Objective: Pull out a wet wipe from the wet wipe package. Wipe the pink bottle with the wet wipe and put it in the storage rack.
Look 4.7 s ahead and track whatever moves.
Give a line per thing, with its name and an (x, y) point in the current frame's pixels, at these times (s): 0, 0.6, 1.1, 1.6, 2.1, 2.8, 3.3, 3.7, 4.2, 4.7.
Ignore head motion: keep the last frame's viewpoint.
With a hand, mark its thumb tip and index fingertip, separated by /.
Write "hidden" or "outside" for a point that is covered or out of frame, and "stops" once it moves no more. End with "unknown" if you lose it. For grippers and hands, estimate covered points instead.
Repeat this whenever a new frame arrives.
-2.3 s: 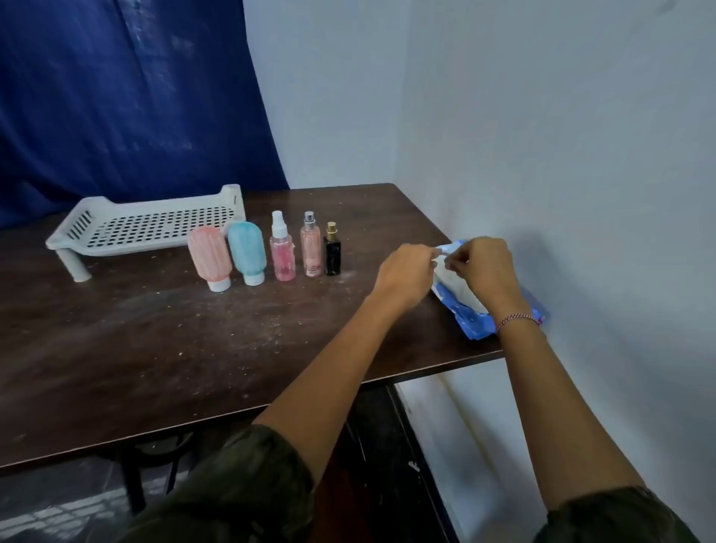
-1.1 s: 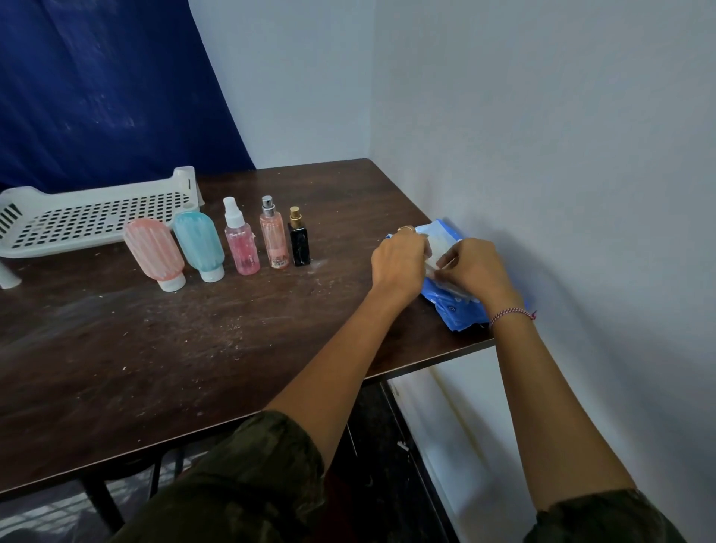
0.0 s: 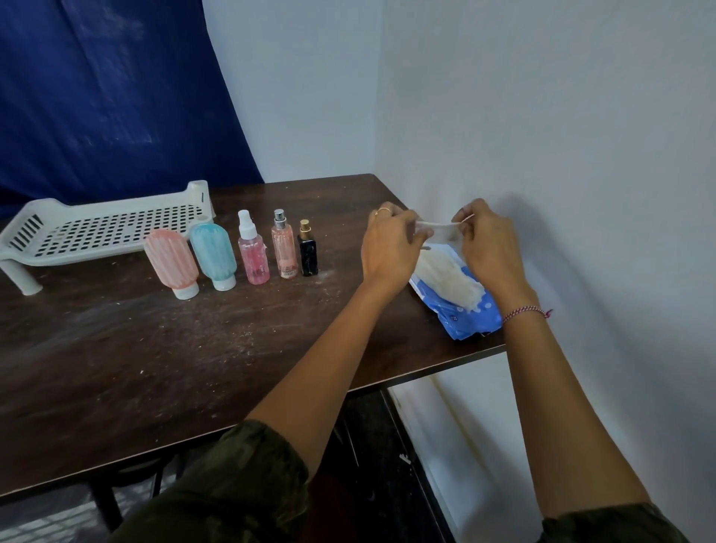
white wet wipe: (441, 231) (334, 261) (212, 289) (193, 289) (193, 288) (204, 279) (186, 254) (187, 266) (177, 260) (174, 249)
pink squeeze bottle with white cap: (172, 263) (172, 263) (172, 263) (172, 263) (172, 263) (162, 278) (157, 288) stops
left hand: (424, 227)/(418, 231) (291, 249)/(287, 250) (202, 282)/(200, 278) (172, 274)/(172, 278) (143, 255)/(121, 234) (150, 269)/(137, 249) (147, 278)/(134, 258) (145, 278)/(133, 259) (149, 279)/(124, 253) (132, 275)/(132, 247)
right hand: (465, 223)/(456, 220) (348, 252)/(357, 250) (211, 293)/(221, 286) (190, 286)/(201, 279) (211, 285)/(202, 282) (211, 276)/(209, 252) (187, 254)/(187, 231) (197, 257)/(196, 241) (180, 267)/(183, 248) (176, 255)/(185, 229)

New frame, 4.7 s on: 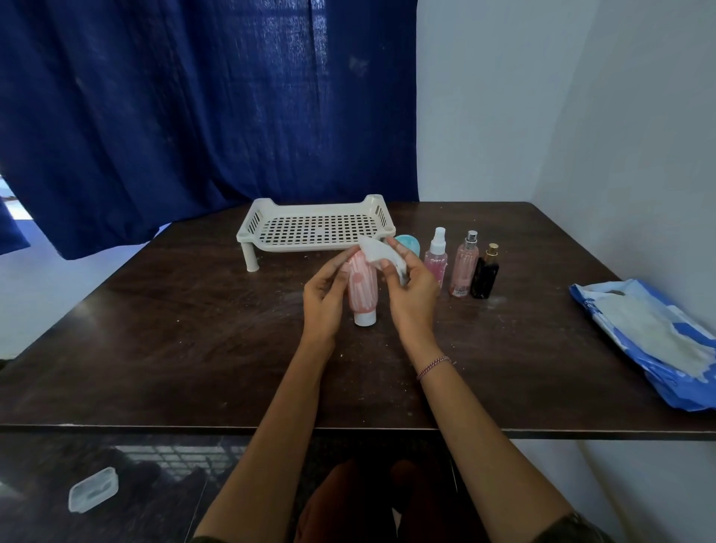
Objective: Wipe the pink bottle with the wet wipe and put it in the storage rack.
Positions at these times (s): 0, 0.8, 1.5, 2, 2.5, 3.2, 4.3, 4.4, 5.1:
white wet wipe: (381, 254) (383, 254) (361, 254) (360, 253) (354, 259) (356, 284) (363, 304) (363, 303) (353, 309)
pink squeeze bottle with white cap: (362, 288) (365, 289) (365, 291) (366, 293) (364, 293) (358, 288) (349, 283) stops
left hand: (346, 270)/(350, 247) (352, 272)/(365, 255) (355, 274)/(370, 256) (357, 272)/(372, 255) (357, 271)/(363, 247) (354, 266)/(353, 245) (341, 265)/(338, 246) stops
right hand: (385, 260)/(392, 238) (384, 257)/(385, 238) (376, 275)/(370, 247) (373, 275)/(369, 250) (370, 280)/(365, 259) (367, 298)/(362, 282) (370, 308)/(366, 300) (371, 307)/(369, 298) (361, 325)/(355, 307)

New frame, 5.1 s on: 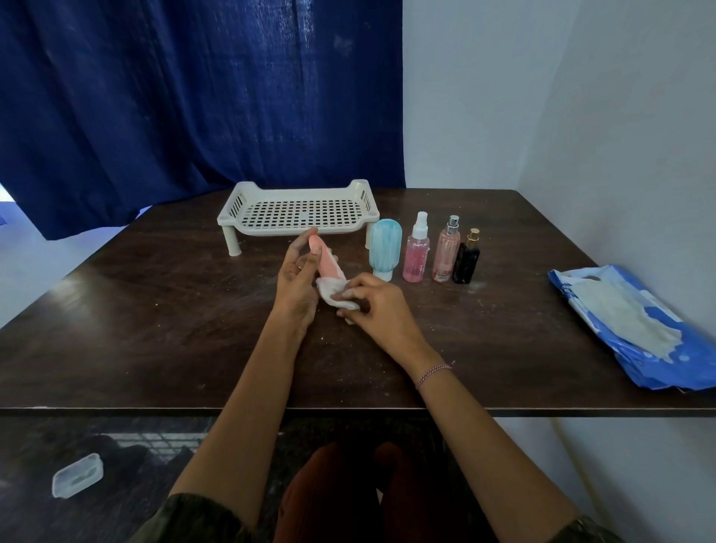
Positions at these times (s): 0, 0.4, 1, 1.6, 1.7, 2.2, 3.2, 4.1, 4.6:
white wet wipe: (335, 292) (337, 289) (346, 287) (341, 288) (338, 289) (338, 290) (350, 274) (352, 274) (334, 283)
pink squeeze bottle with white cap: (327, 263) (326, 262) (333, 261) (331, 260) (330, 259) (340, 264) (350, 283) (353, 291) (344, 275)
left hand: (320, 246)/(317, 230) (319, 244)/(318, 227) (324, 247)/(323, 226) (321, 245)/(321, 226) (321, 246)/(320, 226) (333, 252)/(335, 230) (339, 251)/(353, 233) (349, 257)/(366, 240) (331, 248)/(349, 231)
right hand: (341, 309)/(336, 291) (348, 295)/(341, 275) (347, 288)/(349, 273) (349, 288)/(350, 270) (348, 289)/(345, 273) (352, 287)/(345, 273) (363, 275)/(360, 256) (365, 271)/(362, 250) (354, 285)/(345, 264)

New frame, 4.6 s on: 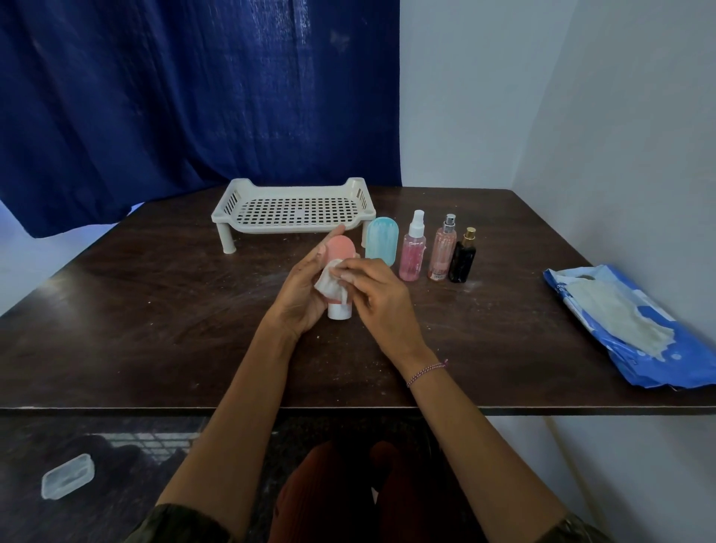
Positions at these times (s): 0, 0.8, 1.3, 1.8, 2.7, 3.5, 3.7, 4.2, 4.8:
white wet wipe: (330, 281) (341, 276) (355, 270) (328, 285) (345, 275) (337, 281) (331, 292) (328, 294) (338, 291)
pink squeeze bottle with white cap: (340, 273) (337, 276) (342, 281) (320, 268) (338, 274) (342, 273) (333, 265) (322, 262) (326, 265)
left hand: (327, 246)/(346, 229) (322, 244)/(340, 227) (326, 245)/(350, 232) (296, 240)/(317, 226) (319, 249)/(327, 242) (336, 250)/(342, 237) (318, 249)/(335, 242) (301, 250)/(322, 237) (304, 250)/(326, 237)
right hand: (350, 283)/(342, 262) (354, 277)/(350, 261) (365, 268)/(364, 251) (343, 289)/(334, 275) (356, 273)/(352, 256) (349, 278)/(345, 264) (343, 285)/(337, 272) (340, 290)/(334, 275) (352, 287)/(340, 272)

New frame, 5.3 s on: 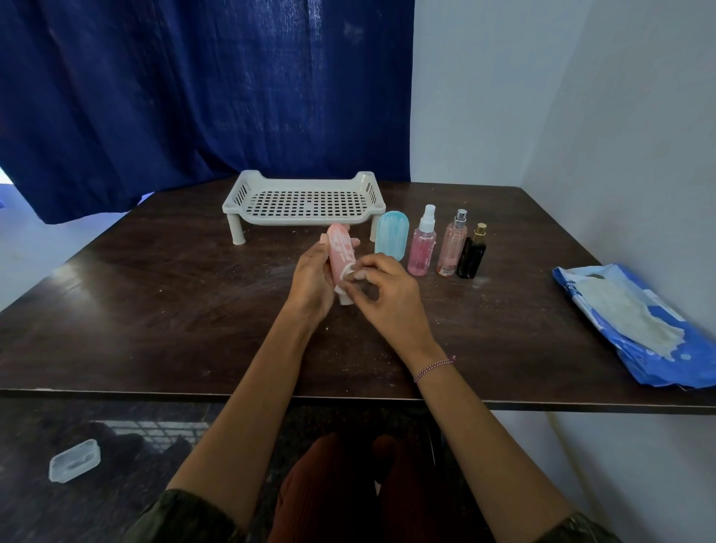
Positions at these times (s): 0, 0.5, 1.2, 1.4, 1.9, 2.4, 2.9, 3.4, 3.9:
white wet wipe: (351, 274) (356, 271) (361, 268) (359, 271) (364, 266) (378, 259) (382, 256) (384, 257) (377, 262)
pink squeeze bottle with white cap: (341, 260) (347, 266) (356, 275) (356, 278) (360, 282) (366, 284) (366, 285) (363, 281) (357, 276)
left hand: (322, 243)/(344, 232) (330, 246)/(355, 232) (348, 247)/(370, 237) (353, 249)/(374, 238) (356, 253)/(377, 241) (370, 260)/(386, 244) (368, 264)/(387, 249) (361, 260)/(382, 245) (348, 253)/(369, 242)
right hand: (346, 284)/(352, 275) (358, 276)/(358, 262) (369, 272)/(364, 254) (367, 272)/(361, 253) (372, 268)/(367, 249) (387, 258)/(383, 242) (393, 254)/(385, 237) (396, 254)/(391, 238) (385, 260)/(379, 241)

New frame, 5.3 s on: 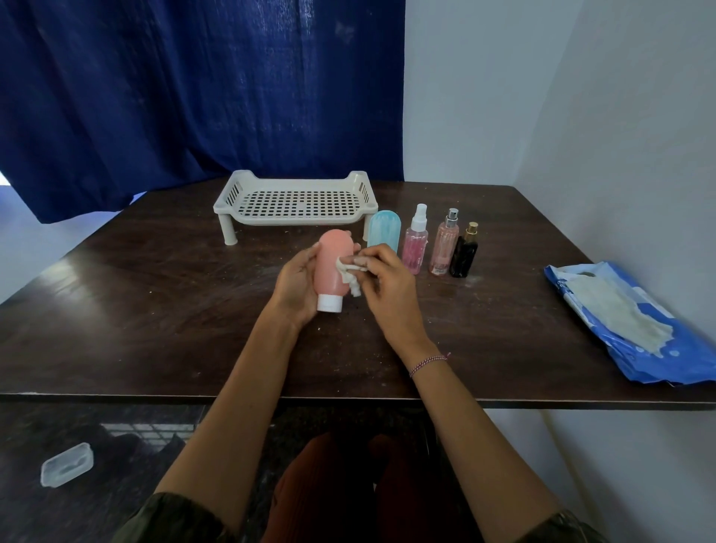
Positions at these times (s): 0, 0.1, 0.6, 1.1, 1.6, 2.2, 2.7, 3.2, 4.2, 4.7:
white wet wipe: (349, 275) (362, 264) (348, 270) (334, 283) (339, 275) (351, 266) (331, 269) (357, 254) (362, 271) (353, 269)
pink squeeze bottle with white cap: (333, 269) (339, 276) (332, 273) (326, 266) (340, 270) (337, 266) (308, 257) (325, 246) (324, 238) (312, 232)
left hand: (320, 247)/(345, 245) (330, 250)/(351, 253) (320, 248)/(342, 249) (317, 242)/(335, 254) (335, 241)/(359, 246) (320, 234)/(349, 246) (281, 231)/(324, 240) (302, 231)/(325, 240) (307, 230)/(317, 221) (303, 226)/(300, 213)
right hand: (361, 269)/(351, 252) (373, 261)/(366, 242) (355, 268)/(348, 251) (342, 278)/(329, 263) (351, 271)/(342, 256) (357, 267)/(350, 249) (339, 279)/(336, 260) (361, 265)/(361, 243) (364, 264)/(361, 251) (357, 268)/(354, 257)

